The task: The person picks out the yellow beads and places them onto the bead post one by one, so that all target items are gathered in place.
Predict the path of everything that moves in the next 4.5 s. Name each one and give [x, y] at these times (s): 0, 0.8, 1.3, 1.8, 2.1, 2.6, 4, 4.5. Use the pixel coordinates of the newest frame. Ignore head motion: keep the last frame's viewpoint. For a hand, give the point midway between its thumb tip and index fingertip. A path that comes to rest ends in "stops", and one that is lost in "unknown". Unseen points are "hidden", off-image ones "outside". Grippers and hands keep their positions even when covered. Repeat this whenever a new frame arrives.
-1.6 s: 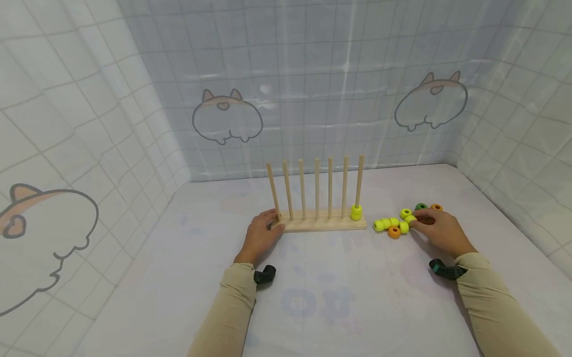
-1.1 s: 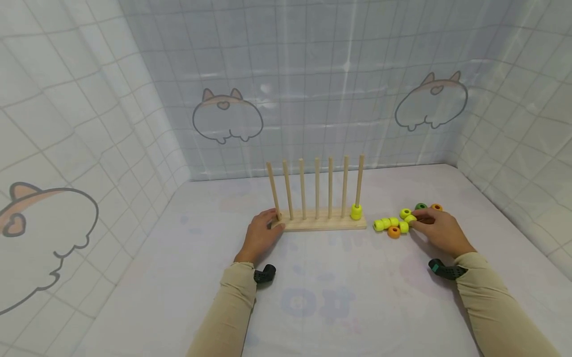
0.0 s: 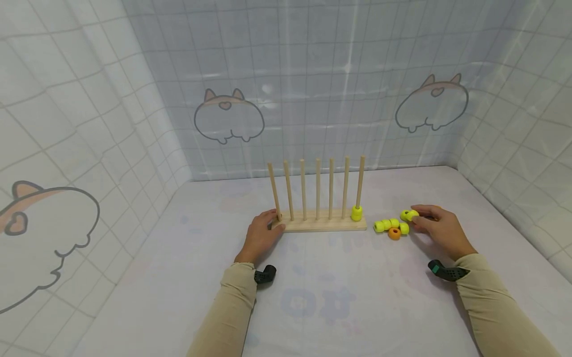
yellow bead: [412, 215] [412, 212] [411, 210] [406, 206] [403, 203] [394, 198] [385, 183] [381, 178]
right hand: [408, 212] [405, 210] [403, 209] [400, 205] [396, 201] [387, 195] [377, 182] [372, 176]

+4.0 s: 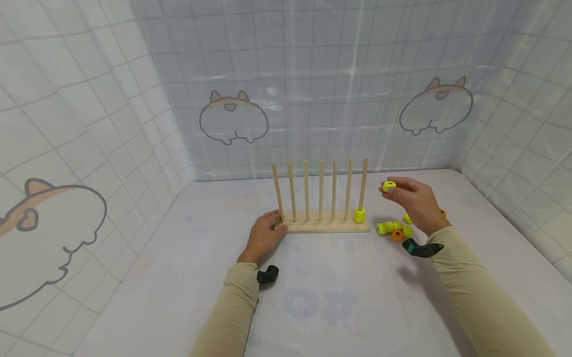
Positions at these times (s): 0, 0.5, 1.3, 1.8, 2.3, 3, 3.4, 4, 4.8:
yellow bead: [389, 185] [384, 180] [379, 165] [377, 154] [374, 150] [369, 152] [367, 154] [367, 156] [360, 206]
right hand: [380, 184] [375, 178] [369, 163] [367, 152] [364, 148] [359, 150] [357, 152] [358, 154] [362, 154]

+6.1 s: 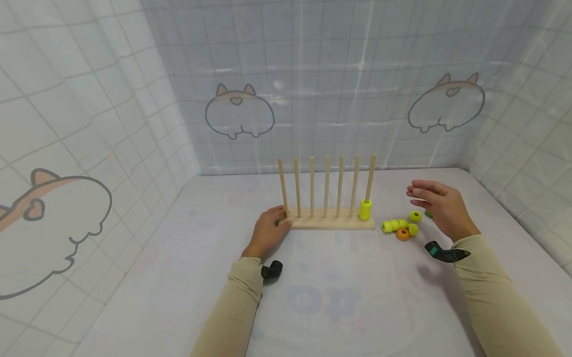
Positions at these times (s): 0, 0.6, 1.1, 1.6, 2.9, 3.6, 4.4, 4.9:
yellow bead: [416, 216] [416, 216] [416, 216] [416, 216] [414, 215] [417, 210] [414, 204] [408, 194]
right hand: [405, 186] [418, 199] [418, 206] [414, 209] [409, 216] [412, 209] [408, 202] [402, 191]

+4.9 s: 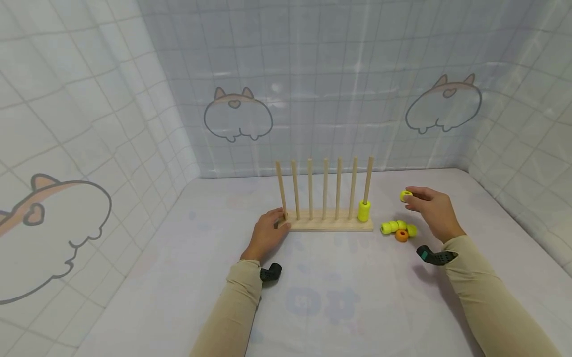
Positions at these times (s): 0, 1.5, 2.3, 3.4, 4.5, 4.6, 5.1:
yellow bead: [406, 195] [385, 174] [379, 161] [376, 148] [369, 157] [369, 160] [365, 199]
right hand: [400, 192] [380, 171] [374, 157] [371, 145] [363, 152] [363, 152] [378, 162]

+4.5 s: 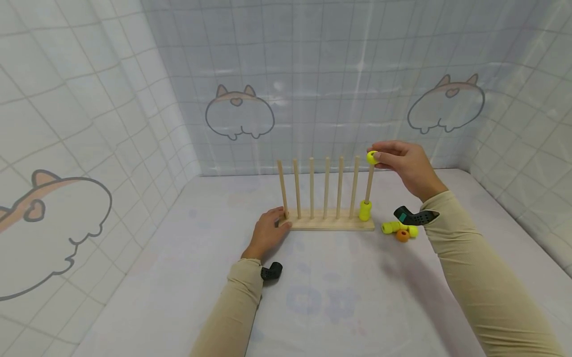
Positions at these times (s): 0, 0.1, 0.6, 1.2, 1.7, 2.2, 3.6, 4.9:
yellow bead: [372, 157] [372, 160] [367, 199] stops
right hand: [365, 151] [366, 151] [380, 162] [396, 189] [408, 205] [410, 215] [403, 230] [407, 222]

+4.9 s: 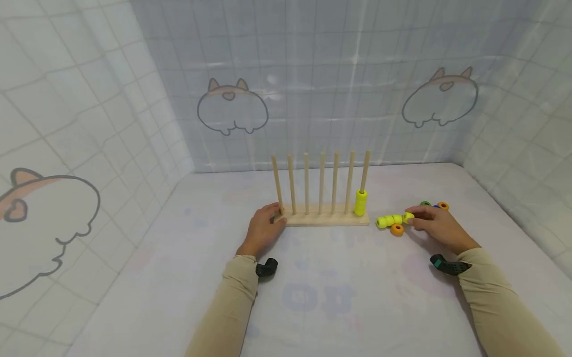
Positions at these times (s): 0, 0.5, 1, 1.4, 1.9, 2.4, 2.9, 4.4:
yellow bead: [408, 217] [410, 214] [410, 208] [408, 203] [402, 199] [395, 187] [394, 181] [388, 161]
right hand: [401, 217] [404, 211] [405, 205] [402, 201] [395, 196] [388, 185] [385, 179] [379, 160]

